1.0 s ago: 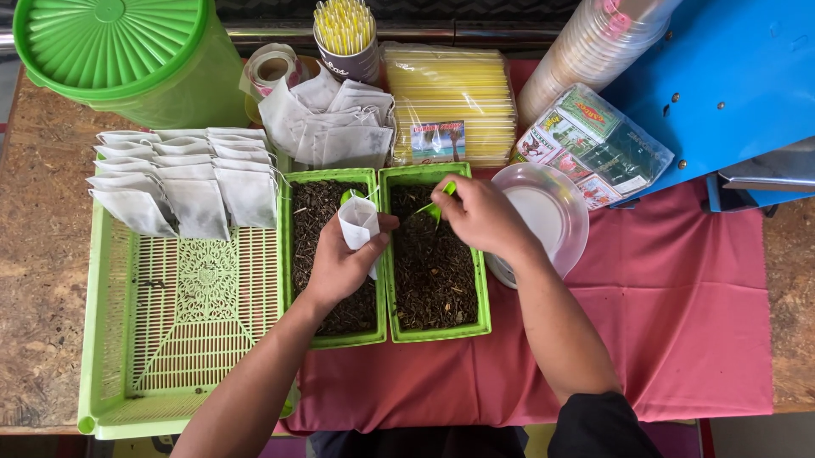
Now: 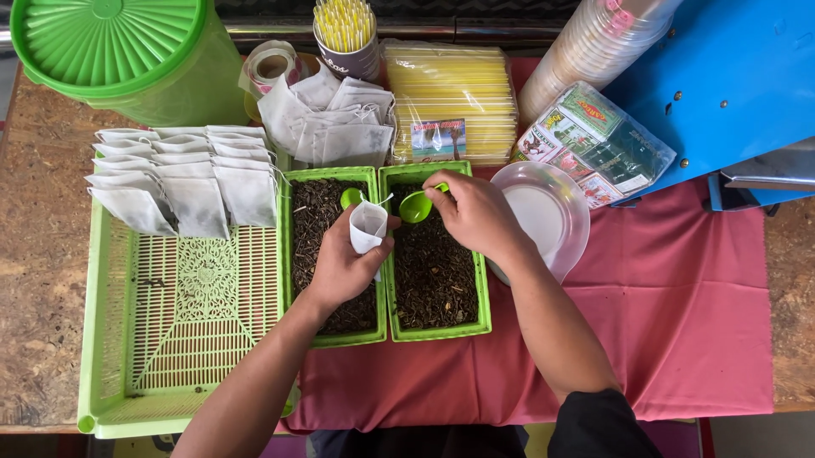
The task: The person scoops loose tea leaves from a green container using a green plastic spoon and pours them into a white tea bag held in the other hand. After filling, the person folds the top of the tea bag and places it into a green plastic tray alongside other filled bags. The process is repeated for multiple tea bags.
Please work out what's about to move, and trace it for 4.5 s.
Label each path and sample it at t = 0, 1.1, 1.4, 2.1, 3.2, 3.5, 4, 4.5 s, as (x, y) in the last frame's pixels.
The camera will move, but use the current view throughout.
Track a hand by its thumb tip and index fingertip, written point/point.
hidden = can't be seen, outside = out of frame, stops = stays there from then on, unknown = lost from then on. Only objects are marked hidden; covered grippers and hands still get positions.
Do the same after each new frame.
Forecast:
green plastic spoon: (419, 204) (437, 189) (442, 195) (422, 193) (422, 217) (424, 216) (426, 212) (440, 199)
right hand: (430, 192)/(426, 187) (449, 195)/(438, 181) (451, 200)/(445, 189) (434, 201)/(421, 189) (421, 210)/(417, 212) (428, 206)/(422, 214) (429, 196)/(427, 203) (448, 180)/(447, 190)

